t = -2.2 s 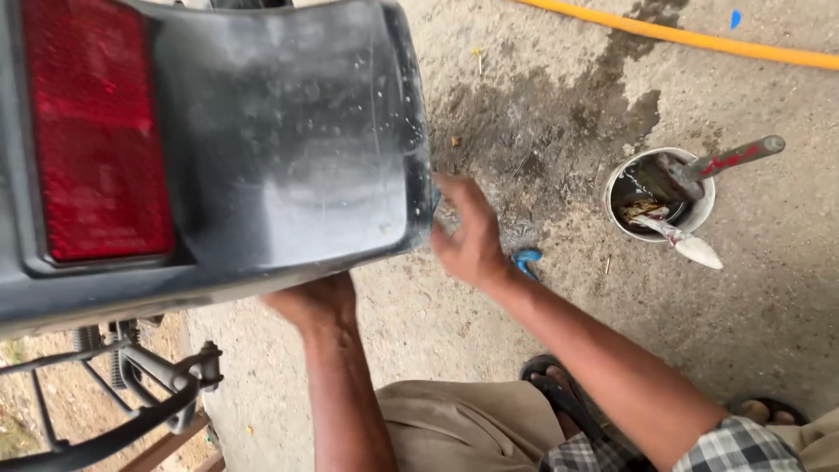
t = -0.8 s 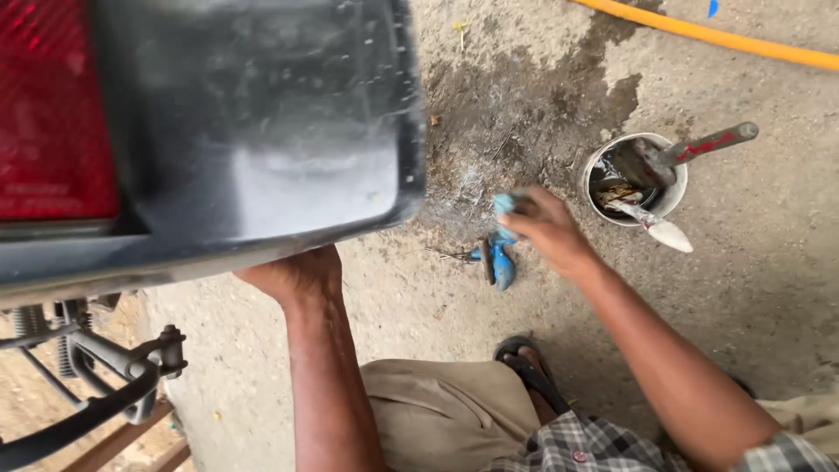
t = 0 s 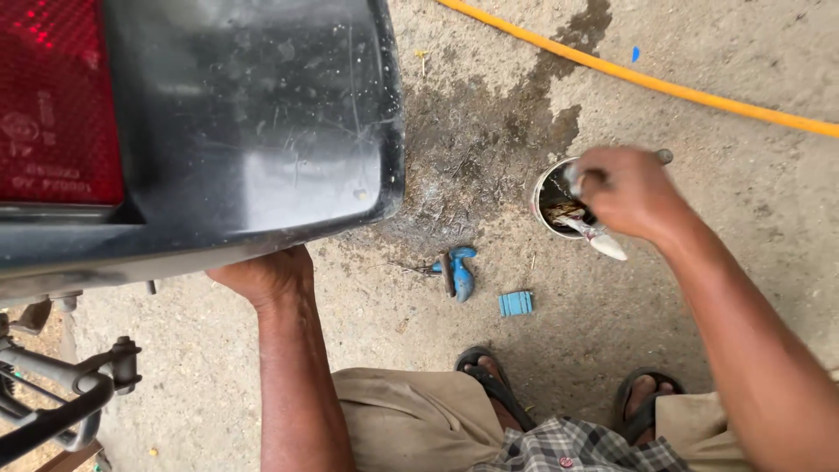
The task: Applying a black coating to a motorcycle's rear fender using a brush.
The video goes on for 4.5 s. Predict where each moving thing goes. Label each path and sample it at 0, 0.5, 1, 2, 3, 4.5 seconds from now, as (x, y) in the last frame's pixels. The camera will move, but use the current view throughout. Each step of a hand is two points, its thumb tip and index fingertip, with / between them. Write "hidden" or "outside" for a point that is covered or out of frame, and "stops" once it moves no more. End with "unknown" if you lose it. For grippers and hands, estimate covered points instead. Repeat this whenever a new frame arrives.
left hand: (193, 223)/(203, 184) (207, 219)/(216, 188) (198, 217)/(207, 188) (165, 242)/(184, 170) (170, 232)/(182, 170) (193, 203)/(221, 169)
right hand: (579, 192)/(566, 176) (554, 203)/(547, 198) (581, 185)/(581, 181) (563, 197)/(563, 195) (591, 196)/(580, 191) (609, 192)/(583, 182)

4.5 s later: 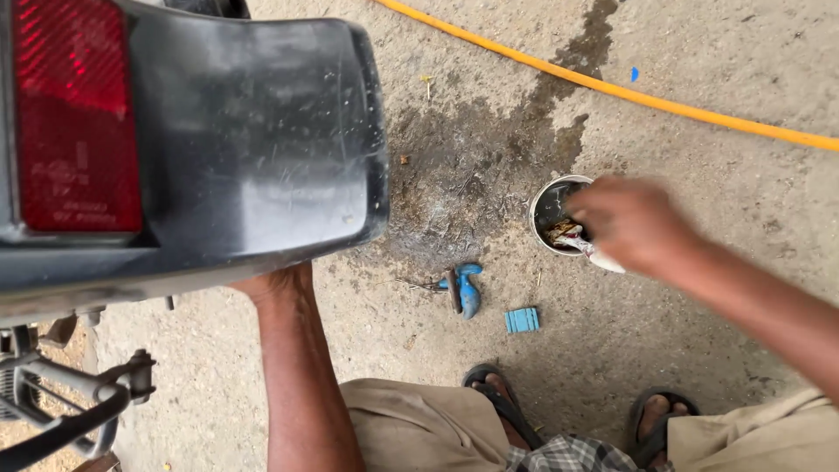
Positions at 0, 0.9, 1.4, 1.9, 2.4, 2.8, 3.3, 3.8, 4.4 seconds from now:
paintbrush with red and grey handle: (617, 193) (617, 193) (617, 193) (617, 193) (617, 193) (617, 193) (617, 193) (570, 218) (581, 220)
left hand: (208, 235)/(234, 202) (224, 236)/(254, 218) (231, 261)/(252, 234) (208, 251)/(222, 217) (225, 240)/(228, 211) (204, 246)/(216, 208) (205, 240)/(195, 198) (202, 235)/(184, 207) (209, 240)/(206, 209)
right hand: (601, 217)/(576, 207) (568, 221)/(561, 224) (558, 216)/(553, 211) (568, 209)/(544, 197) (579, 218)/(546, 197) (502, 289)/(443, 244) (592, 204)/(581, 149) (567, 233)/(565, 212) (582, 239)/(588, 217)

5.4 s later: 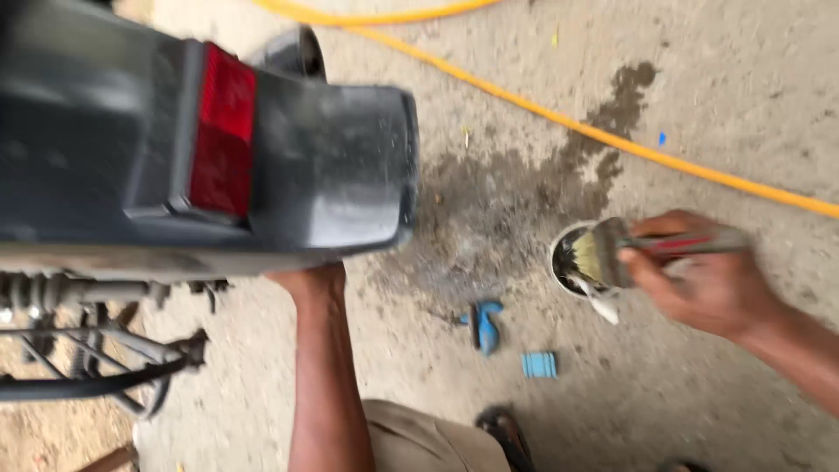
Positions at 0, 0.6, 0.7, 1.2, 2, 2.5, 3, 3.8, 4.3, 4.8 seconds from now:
paintbrush with red and grey handle: (649, 245) (631, 178) (540, 153) (455, 220) (486, 237) (481, 241) (476, 246) (486, 179) (490, 200) (438, 264)
black motorcycle rear tire: hidden hidden hidden hidden (391, 194) (391, 198) (401, 187) (390, 217) (387, 205) (384, 193)
left hand: (256, 207)/(271, 182) (248, 203)/(262, 174) (240, 213)/(262, 177) (242, 218)/(259, 181) (229, 226)/(249, 183) (215, 224)/(236, 172) (210, 222)/(236, 171) (225, 225)/(246, 176) (231, 225)/(250, 188) (255, 220)/(268, 194)
right hand: (634, 252)/(642, 235) (630, 177)/(625, 174) (587, 169)/(578, 165) (462, 242)/(462, 228) (467, 261)/(470, 252) (465, 265)/(466, 258) (457, 272)/(456, 268) (451, 205)/(451, 194) (450, 228)/(450, 217) (423, 275)/(421, 270)

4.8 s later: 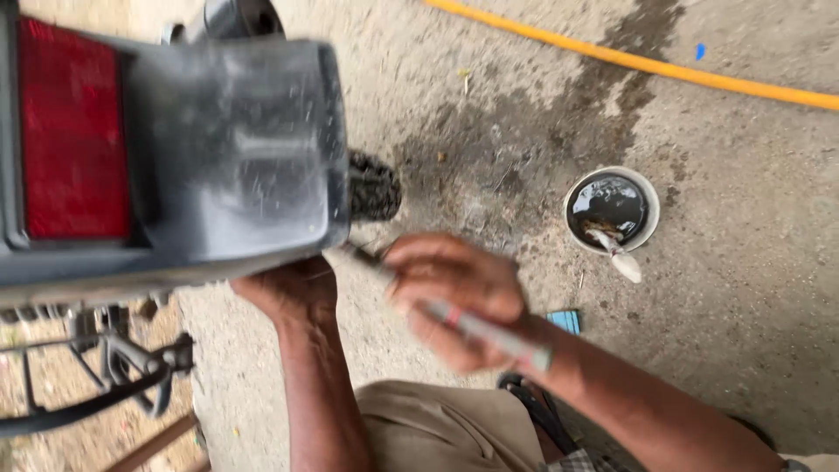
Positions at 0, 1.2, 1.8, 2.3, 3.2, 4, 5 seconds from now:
paintbrush with red and grey handle: (413, 291) (458, 193) (471, 190) (468, 192) (464, 198) (416, 317) (435, 315)
black motorcycle rear tire: (374, 187) (373, 210) (375, 194) (373, 193) stops
left hand: (231, 236)/(249, 202) (232, 247)/(242, 186) (231, 245)/(252, 190) (162, 251)/(211, 164) (206, 251)/(227, 174) (215, 249)/(231, 193) (277, 252)/(304, 228)
right hand: (412, 288)/(408, 283) (452, 212)/(447, 203) (467, 202)/(461, 194) (469, 198)/(462, 192) (467, 213)/(459, 203) (419, 316)/(412, 316) (438, 318)/(435, 316)

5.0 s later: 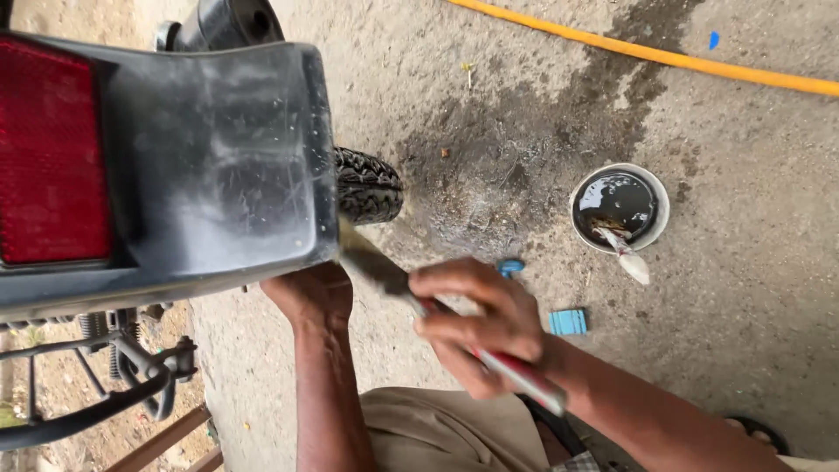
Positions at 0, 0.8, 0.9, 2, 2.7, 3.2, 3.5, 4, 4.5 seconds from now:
paintbrush with red and grey handle: (433, 309) (472, 230) (456, 220) (455, 133) (467, 171) (472, 158) (461, 171) (459, 202) (413, 292)
black motorcycle rear tire: (367, 186) (355, 180) (349, 195) (357, 205) (355, 180) (361, 183) (361, 205) (362, 192) (363, 179)
left hand: (276, 245)/(303, 220) (236, 241)/(268, 232) (240, 239)/(272, 233) (245, 235)/(242, 198) (169, 254)/(213, 183) (209, 238)/(250, 194) (216, 235)/(245, 176) (221, 229)/(230, 184) (208, 227)/(229, 179)
right hand: (435, 313)/(432, 310) (472, 241)/(468, 233) (458, 233)/(457, 227) (440, 148)/(429, 139) (468, 180)/(456, 168) (470, 176)/(459, 168) (437, 181)/(431, 169) (431, 217)/(430, 201) (415, 287)/(412, 277)

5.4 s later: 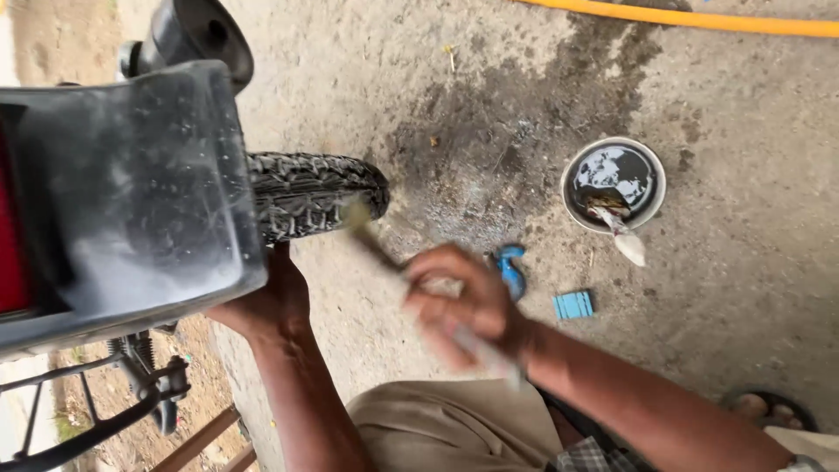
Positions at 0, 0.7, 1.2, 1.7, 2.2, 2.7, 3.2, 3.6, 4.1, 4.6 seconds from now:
paintbrush with red and grey handle: (422, 288) (430, 261) (451, 205) (672, 153) (606, 206) (634, 167) (647, 179) (665, 161) (464, 164) (445, 183)
black motorcycle rear tire: (315, 193) (329, 202) (338, 200) (341, 197) (343, 199) (341, 196) (338, 193) (354, 203) (357, 230) (342, 194)
left hand: (168, 280)/(196, 215) (205, 273)/(243, 228) (216, 250)/(231, 204) (220, 243)/(220, 203) (211, 252)/(219, 205) (211, 253)/(226, 207) (208, 255)/(226, 210) (211, 248)/(228, 210) (228, 265)/(245, 218) (221, 252)/(236, 203)
right hand: (424, 307)/(415, 299) (443, 290)/(434, 279) (453, 222)/(443, 220) (654, 168)/(642, 149) (630, 215)/(599, 198) (647, 177)/(633, 156) (643, 186)/(636, 172) (656, 185)/(660, 156) (475, 150)/(464, 143) (419, 200)/(418, 180)

